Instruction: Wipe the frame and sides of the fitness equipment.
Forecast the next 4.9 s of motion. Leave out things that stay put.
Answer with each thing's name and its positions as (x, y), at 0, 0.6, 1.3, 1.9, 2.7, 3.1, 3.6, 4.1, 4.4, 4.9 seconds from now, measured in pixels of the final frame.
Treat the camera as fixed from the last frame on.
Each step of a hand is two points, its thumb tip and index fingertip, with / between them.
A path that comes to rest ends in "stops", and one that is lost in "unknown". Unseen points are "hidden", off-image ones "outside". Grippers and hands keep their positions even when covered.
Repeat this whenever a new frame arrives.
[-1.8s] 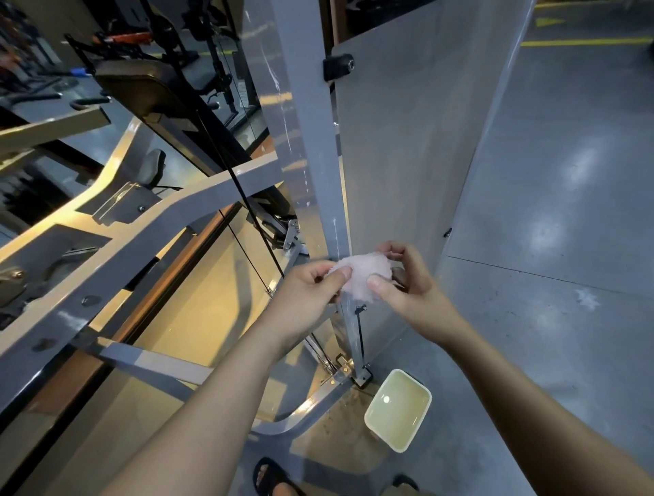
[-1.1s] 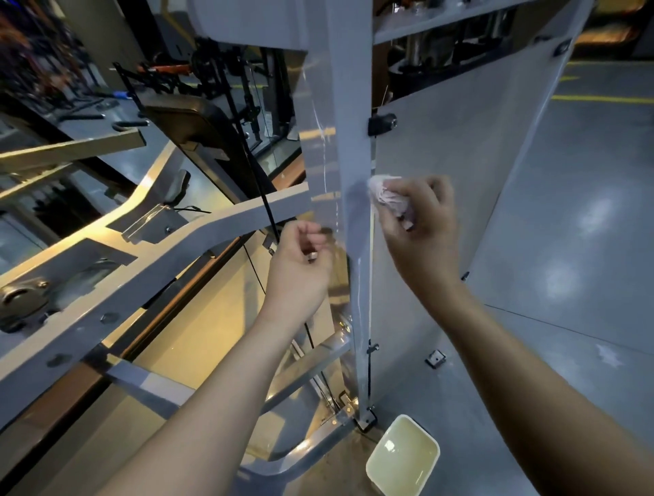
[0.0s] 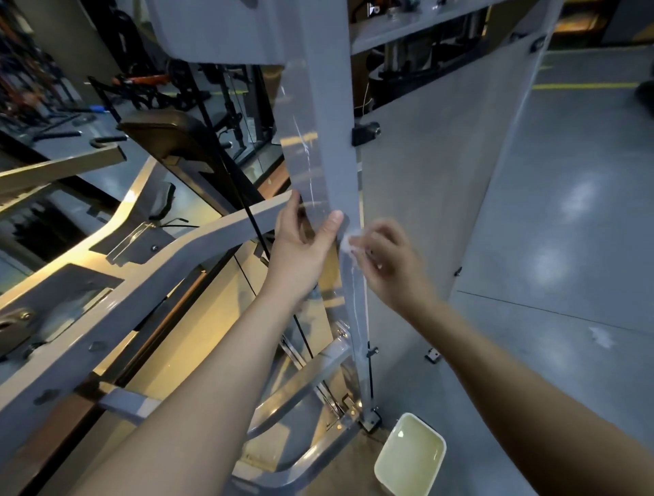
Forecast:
small pale pink cleaning cloth: (353, 244) (362, 251) (359, 290) (362, 300) (360, 306) (383, 319) (387, 352) (366, 326) (338, 295) (291, 164)
left hand: (344, 205)/(304, 182) (338, 210)/(309, 190) (364, 250)/(319, 215) (356, 251)/(322, 225) (356, 251)/(325, 227) (337, 300)/(342, 292) (368, 348)/(374, 343) (352, 322)/(352, 318) (325, 285)/(334, 288) (275, 194)/(261, 153)
right hand: (359, 246)/(354, 239) (364, 255)/(358, 257) (365, 290)/(363, 291) (363, 306)/(363, 313) (358, 308)/(360, 317) (393, 307)/(392, 310) (394, 344)/(392, 344) (364, 330)/(375, 319) (347, 300)/(365, 269) (307, 181)/(307, 150)

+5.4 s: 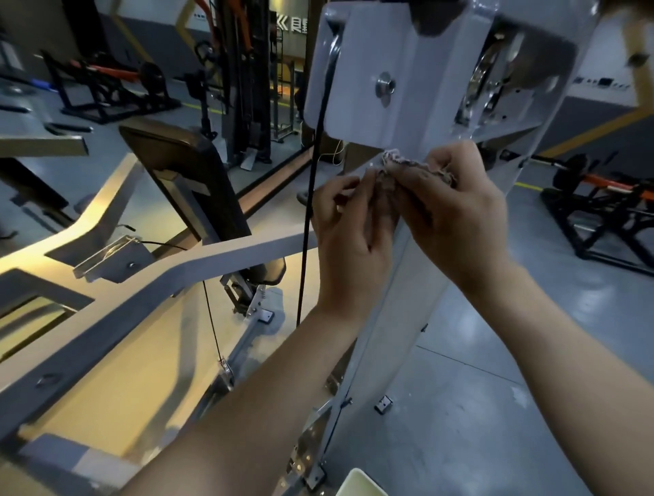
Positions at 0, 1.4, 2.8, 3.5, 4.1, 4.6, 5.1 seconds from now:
small pale pink cleaning cloth: (396, 169) (387, 160) (382, 188) (370, 201) (387, 186) (376, 178) (380, 177)
left hand: (382, 201)/(372, 174) (389, 164)/(403, 172) (413, 201)/(374, 188) (373, 208)/(358, 193) (378, 191)/(360, 159) (376, 186)/(367, 165) (375, 182)/(373, 159)
right hand: (402, 179)/(399, 160) (410, 172)/(404, 152) (442, 145)/(445, 145) (416, 150)/(440, 154) (421, 161)/(440, 153) (432, 176)/(448, 137) (430, 172)/(444, 142)

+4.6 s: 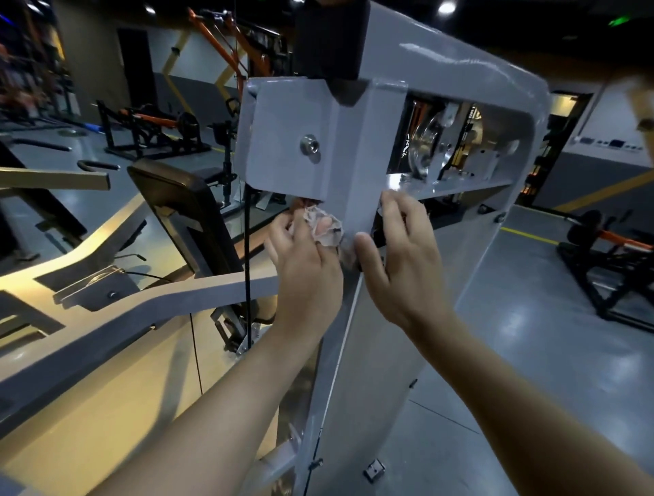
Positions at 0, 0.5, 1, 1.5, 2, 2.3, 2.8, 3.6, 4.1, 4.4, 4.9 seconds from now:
small pale pink cleaning cloth: (321, 226) (322, 225) (314, 252) (334, 283) (332, 296) (328, 308) (333, 274) (293, 249) (291, 289) (323, 266) (315, 288)
left hand: (318, 234)/(314, 214) (314, 231)/(317, 208) (317, 264)/(297, 230) (352, 291)/(314, 249) (340, 297)/(308, 262) (343, 321)/(306, 279) (347, 285)/(308, 249) (295, 269)/(288, 248) (301, 304)/(292, 287) (329, 291)/(297, 247) (311, 301)/(296, 269)

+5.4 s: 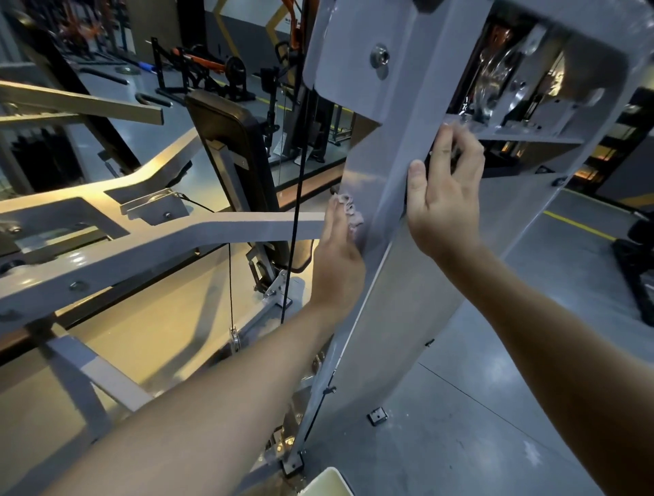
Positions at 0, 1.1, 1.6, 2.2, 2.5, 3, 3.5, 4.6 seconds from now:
small pale pink cleaning cloth: (349, 214) (359, 220) (360, 220) (346, 259) (337, 285) (332, 259) (332, 260) (349, 248)
left hand: (344, 237)/(332, 195) (355, 240)/(345, 204) (349, 247)/(342, 209) (347, 286)/(335, 251) (334, 294)/(327, 269) (326, 280)/(322, 250) (329, 280)/(324, 254) (344, 274)/(341, 233)

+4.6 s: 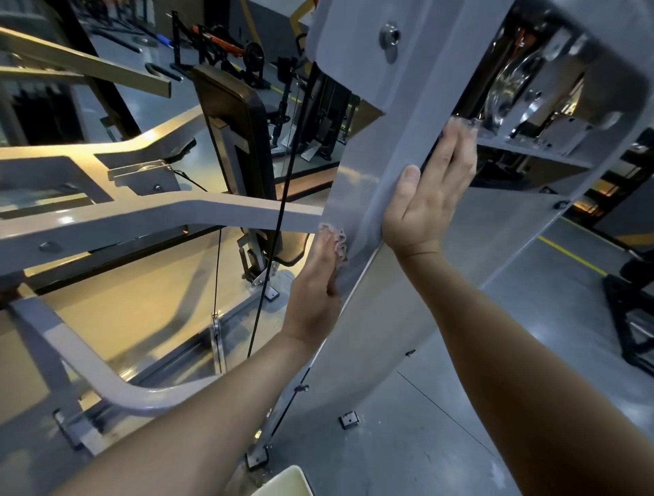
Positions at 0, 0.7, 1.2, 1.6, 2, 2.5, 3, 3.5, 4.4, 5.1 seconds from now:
small pale pink cleaning cloth: (336, 244) (313, 298) (317, 275) (321, 269) (304, 327) (315, 299) (318, 299) (306, 317) (291, 324) (286, 381)
left hand: (327, 270)/(329, 227) (306, 316)/(311, 286) (314, 288)/(311, 256) (319, 285)/(315, 249) (298, 341)/(305, 322) (306, 321)/(311, 287) (306, 324)/(311, 285) (302, 341)/(307, 308) (294, 336)/(298, 341) (281, 388)/(279, 377)
right hand: (420, 164)/(456, 129) (339, 235)/(414, 213) (342, 236)/(413, 219) (343, 235)/(413, 218) (343, 235)/(411, 219) (344, 236)/(412, 220) (343, 237)/(410, 220) (342, 235)/(410, 218) (344, 234)/(409, 218) (336, 361)/(329, 349)

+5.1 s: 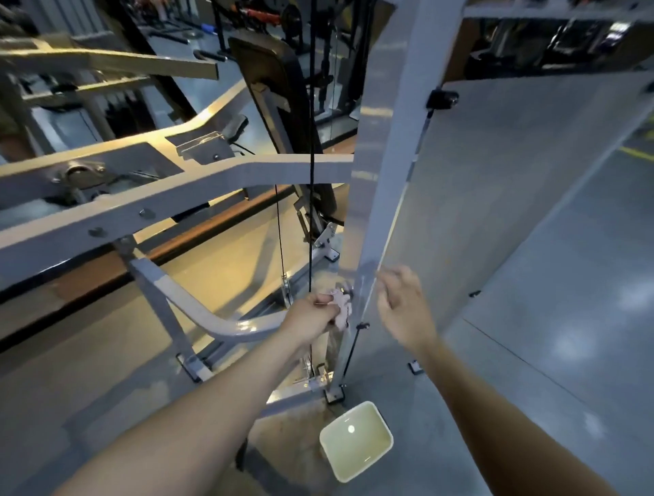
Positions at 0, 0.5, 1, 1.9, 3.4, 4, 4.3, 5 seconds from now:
small pale pink cleaning cloth: (339, 305) (342, 262) (353, 214) (330, 272) (334, 285) (327, 305) (315, 312) (334, 304)
left hand: (335, 310)/(333, 303) (326, 274)/(340, 268) (311, 263)/(325, 265) (296, 281)/(314, 274) (298, 294)/(305, 302) (307, 300)/(320, 298) (317, 301)/(325, 304) (301, 320)/(311, 316)
right hand: (382, 283)/(377, 275) (347, 274)/(343, 259) (366, 235)/(357, 215) (346, 293)/(345, 280) (350, 289)/(343, 292) (333, 305)/(326, 317) (321, 301)/(315, 312) (334, 304)/(332, 309)

